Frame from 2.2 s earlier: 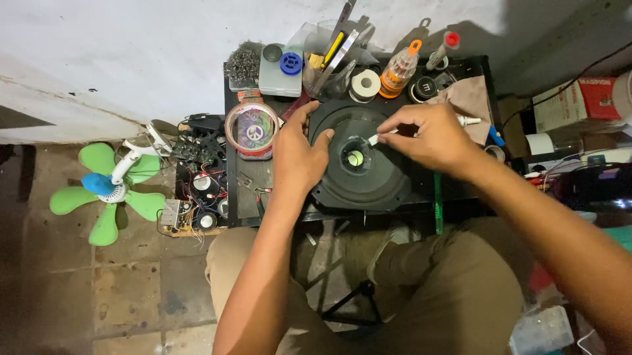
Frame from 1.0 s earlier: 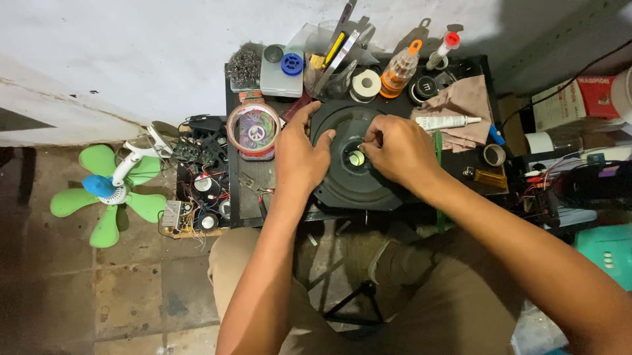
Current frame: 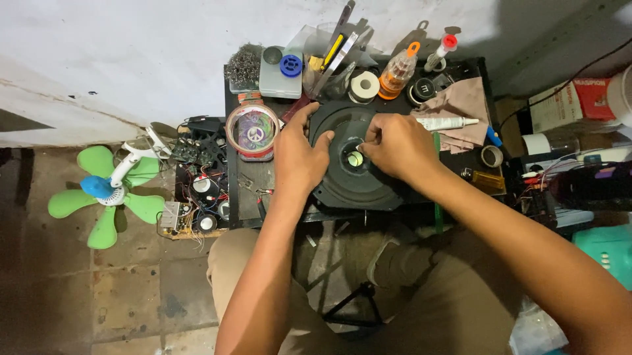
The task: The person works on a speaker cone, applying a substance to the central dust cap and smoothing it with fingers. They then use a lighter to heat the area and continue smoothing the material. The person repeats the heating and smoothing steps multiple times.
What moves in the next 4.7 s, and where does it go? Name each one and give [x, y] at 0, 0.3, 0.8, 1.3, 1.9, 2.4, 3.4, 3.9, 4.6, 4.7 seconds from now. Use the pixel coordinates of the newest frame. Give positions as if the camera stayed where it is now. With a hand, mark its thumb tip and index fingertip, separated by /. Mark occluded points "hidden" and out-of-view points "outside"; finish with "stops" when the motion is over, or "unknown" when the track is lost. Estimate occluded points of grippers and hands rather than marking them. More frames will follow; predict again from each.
black speaker: [357, 158] [356, 158] [357, 157] [357, 157] [357, 157] [356, 157] [359, 157] [368, 159] [380, 156] [381, 155]
small white strip: hidden hidden [360, 142] [364, 150] [364, 150] [365, 151] [366, 142] [402, 140] [413, 159] [409, 161]
left hand: [329, 133]/[314, 106] [329, 133]/[314, 106] [329, 133]/[314, 105] [328, 134]/[313, 107] [328, 133]/[313, 105] [328, 133]/[313, 105] [329, 129]/[313, 106] [319, 124]/[318, 97] [346, 123]/[344, 88] [351, 123]/[350, 87]
right hand: [371, 147]/[372, 147] [372, 142]/[370, 146] [368, 140]/[368, 139] [369, 149]/[374, 148] [374, 147]/[376, 150] [372, 148]/[373, 148] [376, 139]/[379, 139] [408, 138]/[415, 138] [412, 156]/[417, 150] [406, 159]/[409, 154]

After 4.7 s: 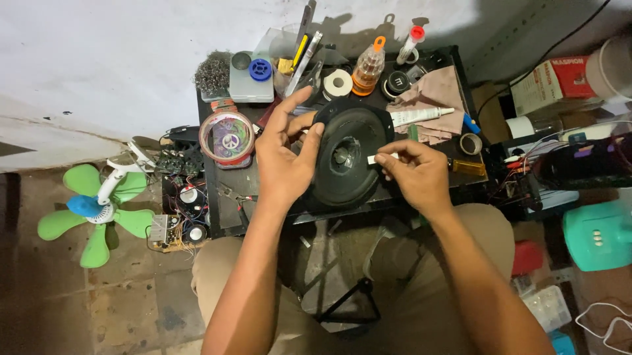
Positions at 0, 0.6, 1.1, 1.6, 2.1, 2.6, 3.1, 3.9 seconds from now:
small white strip: [381, 158] [362, 158] [356, 160] [352, 158] stops
right hand: [379, 156]/[381, 150] [367, 160]/[363, 153] [363, 160]/[355, 154] [366, 159]/[355, 158] [360, 165]/[355, 163] [367, 171]/[355, 161] [374, 176]/[351, 160] [371, 179]/[350, 164]

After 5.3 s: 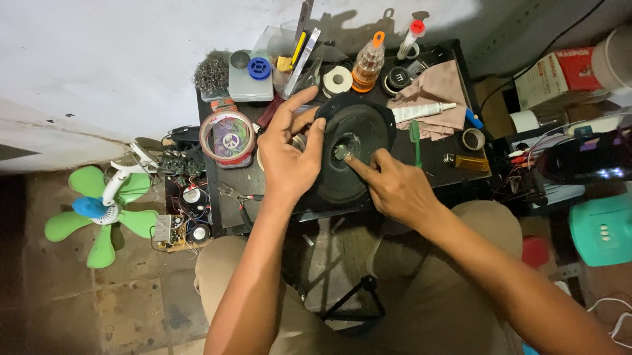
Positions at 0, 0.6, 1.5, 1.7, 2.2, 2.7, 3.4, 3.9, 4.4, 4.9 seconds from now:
small white strip: [348, 156] [349, 155] [359, 165] [358, 165] [352, 157] [350, 160] [350, 160] [372, 156] [394, 153] [394, 153]
amber lighter: [466, 162] [466, 162] [466, 162] [466, 162] [466, 162] [466, 162] [466, 162] [466, 162] [459, 167] [470, 149]
right hand: [372, 174]/[349, 158] [372, 170]/[350, 158] [359, 176]/[366, 165] [360, 177]/[359, 163] [360, 162]/[354, 158] [359, 167]/[352, 167] [368, 169]/[355, 168] [401, 165]/[399, 146] [467, 169]/[465, 158] [458, 154]/[465, 143]

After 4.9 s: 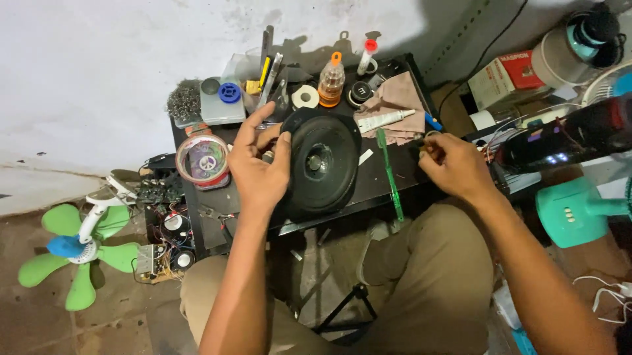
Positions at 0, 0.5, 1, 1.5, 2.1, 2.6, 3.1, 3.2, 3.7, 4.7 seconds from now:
amber lighter: [428, 149] [358, 185] [334, 175] [333, 177] [343, 177] [333, 174] [336, 186] [336, 181] [377, 169] [381, 135]
right hand: [420, 155]/[425, 145] [357, 175]/[346, 157] [338, 171]/[338, 159] [334, 166]/[335, 157] [342, 167]/[334, 152] [333, 162]/[335, 153] [335, 174]/[334, 165] [337, 169]/[337, 161] [376, 150]/[379, 127] [370, 147]/[380, 140]

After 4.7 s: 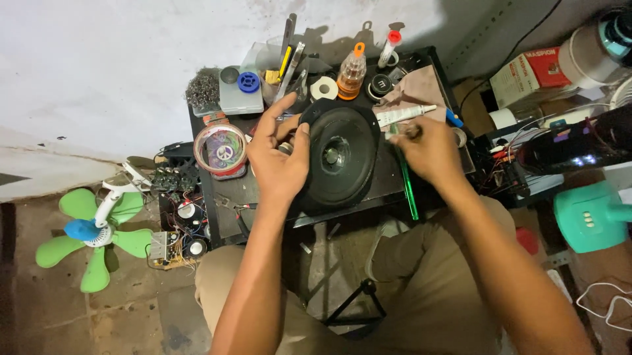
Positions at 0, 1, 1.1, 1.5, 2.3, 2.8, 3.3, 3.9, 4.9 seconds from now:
amber lighter: [405, 130] [362, 146] [362, 146] [360, 147] [364, 145] [368, 142] [357, 169] [367, 145] [355, 143]
right hand: [391, 143]/[402, 136] [348, 152]/[356, 154] [347, 152]/[356, 153] [344, 151]/[354, 154] [348, 151]/[355, 152] [350, 149]/[357, 149] [353, 162]/[350, 164] [348, 146]/[353, 147] [343, 143]/[349, 145]

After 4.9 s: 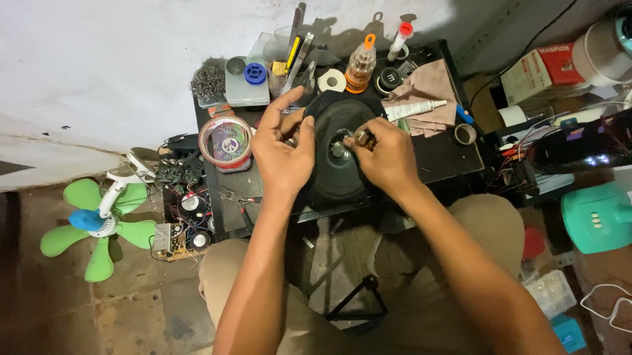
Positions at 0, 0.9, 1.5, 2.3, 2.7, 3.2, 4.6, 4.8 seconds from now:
amber lighter: [363, 137] [401, 107] [359, 145] [349, 140] [398, 131] [385, 131] [384, 130] [383, 135]
left hand: [301, 122]/[298, 93] [292, 112]/[281, 83] [291, 111]/[281, 81] [290, 116]/[281, 85] [290, 114]/[282, 85] [291, 115]/[282, 87] [283, 112]/[278, 86] [284, 110]/[279, 83]
right hand: [352, 138]/[357, 140] [390, 111]/[388, 104] [362, 140]/[350, 129] [358, 136]/[353, 126] [377, 140]/[386, 132] [366, 138]/[377, 132] [370, 136]/[368, 113] [373, 139]/[372, 132]

